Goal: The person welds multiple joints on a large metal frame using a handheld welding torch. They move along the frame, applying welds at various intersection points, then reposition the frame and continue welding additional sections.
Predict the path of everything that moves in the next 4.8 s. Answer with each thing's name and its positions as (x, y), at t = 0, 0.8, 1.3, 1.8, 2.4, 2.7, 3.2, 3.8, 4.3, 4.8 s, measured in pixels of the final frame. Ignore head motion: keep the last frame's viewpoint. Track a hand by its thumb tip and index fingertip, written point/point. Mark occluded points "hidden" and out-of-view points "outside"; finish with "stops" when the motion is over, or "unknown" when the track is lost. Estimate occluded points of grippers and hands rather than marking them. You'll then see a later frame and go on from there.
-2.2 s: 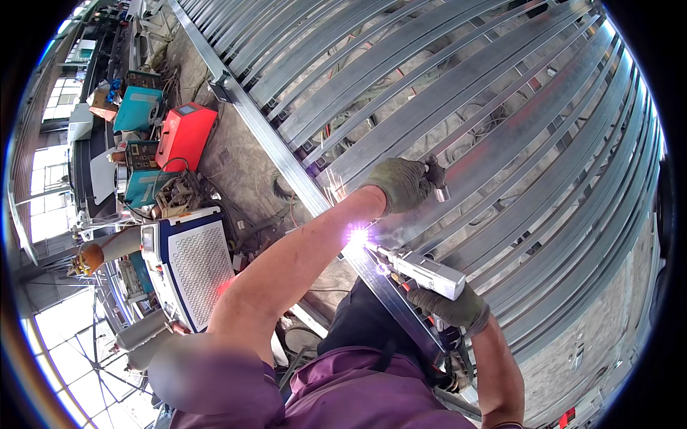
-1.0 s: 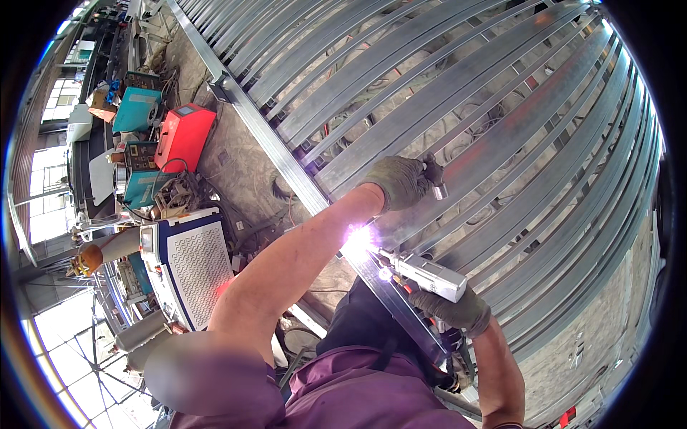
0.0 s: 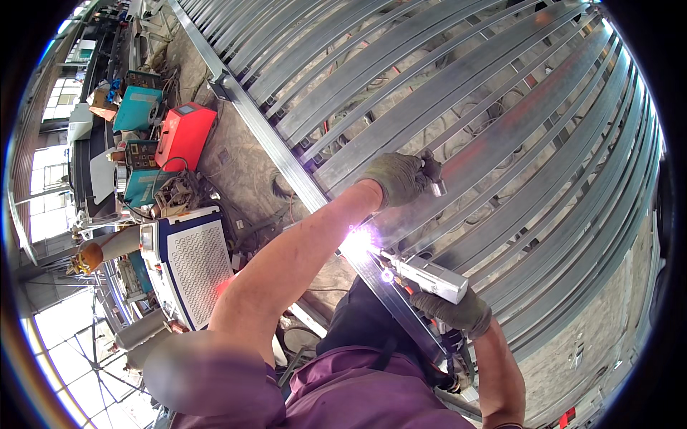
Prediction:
silver handheld welding torch: (427, 276) (430, 279) (431, 281) (432, 282) (433, 284) (433, 284) (434, 285) stops
right hand: (416, 303)/(414, 279) (418, 306)/(416, 281) (419, 307)/(417, 282) (420, 309)/(418, 285) (421, 310)/(419, 285) (422, 312)/(420, 287) (423, 314)/(421, 287) (424, 316)/(421, 289) stops

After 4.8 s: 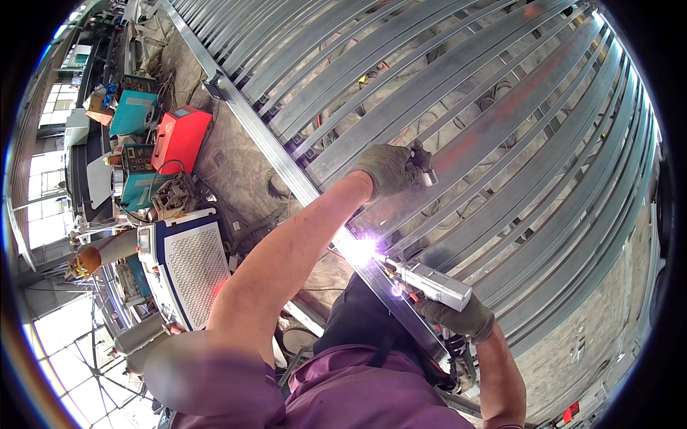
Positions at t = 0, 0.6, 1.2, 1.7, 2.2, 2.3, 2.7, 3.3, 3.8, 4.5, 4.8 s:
silver handheld welding torch: (432, 283) (432, 285) (434, 287) (429, 292) (425, 289) (423, 290) (429, 298) (532, 316) (456, 307) (441, 287) (439, 286)
small metal hammer: (421, 161) (421, 161) (422, 161) (418, 160) (385, 157) (376, 159) (363, 171) (432, 190) (445, 202) stops
left hand: (419, 171)/(415, 164) (422, 171)/(414, 165) (423, 173)/(417, 166) (408, 169)/(407, 170) (384, 171)/(383, 168) (376, 174)/(371, 175) (360, 187)/(359, 186) (431, 204)/(429, 196) (443, 214)/(435, 207) stops
right hand: (422, 313)/(419, 287) (423, 314)/(419, 287) (422, 313)/(420, 289) (420, 316)/(420, 298) (413, 314)/(415, 296) (412, 315)/(415, 297) (418, 321)/(422, 304) (521, 334)/(510, 341) (448, 331)/(446, 314) (433, 311)/(430, 293) (430, 312)/(428, 294)

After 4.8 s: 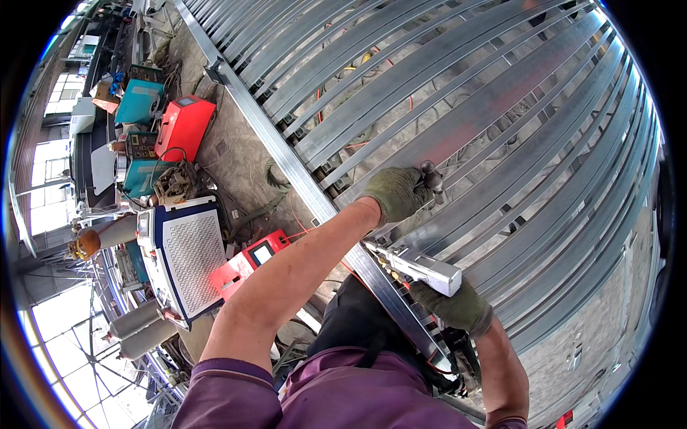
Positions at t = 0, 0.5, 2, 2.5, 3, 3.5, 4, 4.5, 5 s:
silver handheld welding torch: (423, 268) (421, 271) (426, 281) (464, 292) (454, 295) (435, 286) (432, 289) stops
small metal hammer: (432, 179) (431, 179) (429, 179) (440, 193) (442, 205) (445, 207) (445, 206) stops
left hand: (428, 196)/(422, 186) (437, 192)/(421, 188) (436, 192)/(418, 189) (437, 205)/(428, 200) (442, 212)/(431, 209) (446, 212)/(430, 212) (443, 212)/(429, 211) stops
right hand: (412, 294)/(412, 276) (410, 296)/(412, 278) (417, 304)/(417, 288) (455, 315)/(453, 299) (444, 316)/(442, 301) (425, 310)/(423, 293) (422, 311)/(422, 293) (421, 314)/(422, 297) (423, 316)/(424, 299)

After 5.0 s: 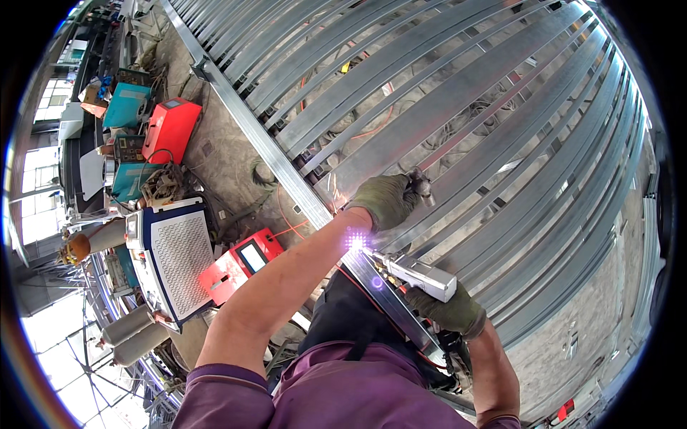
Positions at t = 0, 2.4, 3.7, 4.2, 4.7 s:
silver handheld welding torch: (419, 275) hidden (429, 289) stops
small metal hammer: (420, 187) (309, 289) stops
left hand: (420, 197)/(407, 193) (313, 299)/(304, 294) stops

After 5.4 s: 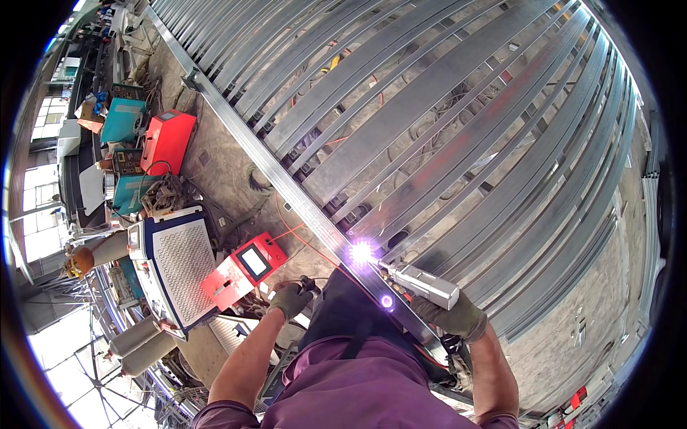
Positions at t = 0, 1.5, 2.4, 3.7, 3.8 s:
silver handheld welding torch: (424, 285) (427, 290) (427, 290) (461, 313) (462, 308)
small metal hammer: (308, 284) (308, 284) (299, 289) (437, 206) (436, 205)
left hand: (311, 295)/(303, 294) (310, 295)/(301, 294) (304, 300)/(294, 299) (428, 213)/(425, 205) (425, 213)/(422, 205)
right hand: (413, 309)/(412, 292) (418, 314)/(417, 298) (418, 312)/(417, 296) (449, 338)/(448, 323) (449, 333)/(447, 318)

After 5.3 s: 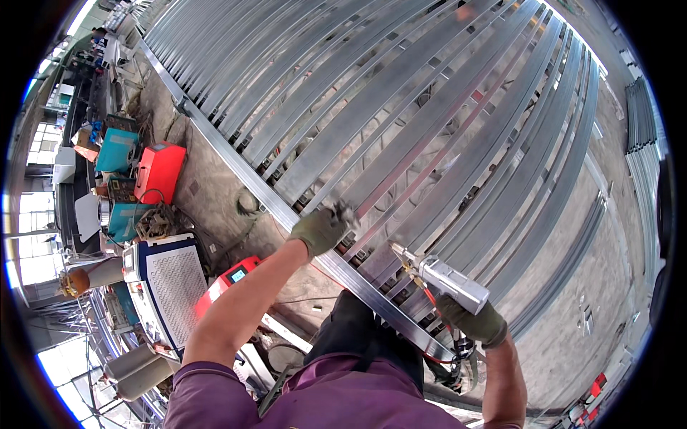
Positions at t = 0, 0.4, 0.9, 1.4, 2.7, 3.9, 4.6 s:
silver handheld welding torch: (449, 281) (413, 271) (403, 273) (400, 277) (404, 280) (440, 304) (422, 291)
small metal hammer: (342, 216) (343, 189) (282, 211) (284, 211) (284, 210) (361, 228) (365, 229)
left hand: (346, 224)/(332, 222) (344, 195)/(332, 194) (293, 211)/(292, 208) (292, 213)/(293, 210) (292, 211)/(290, 208) (366, 235)/(360, 235) (365, 232)/(356, 244)
right hand: (442, 302)/(437, 291) (406, 293)/(401, 279) (397, 296)/(393, 283) (394, 301)/(391, 288) (400, 299)/(392, 287) (435, 328)/(433, 315) (415, 313)/(410, 301)

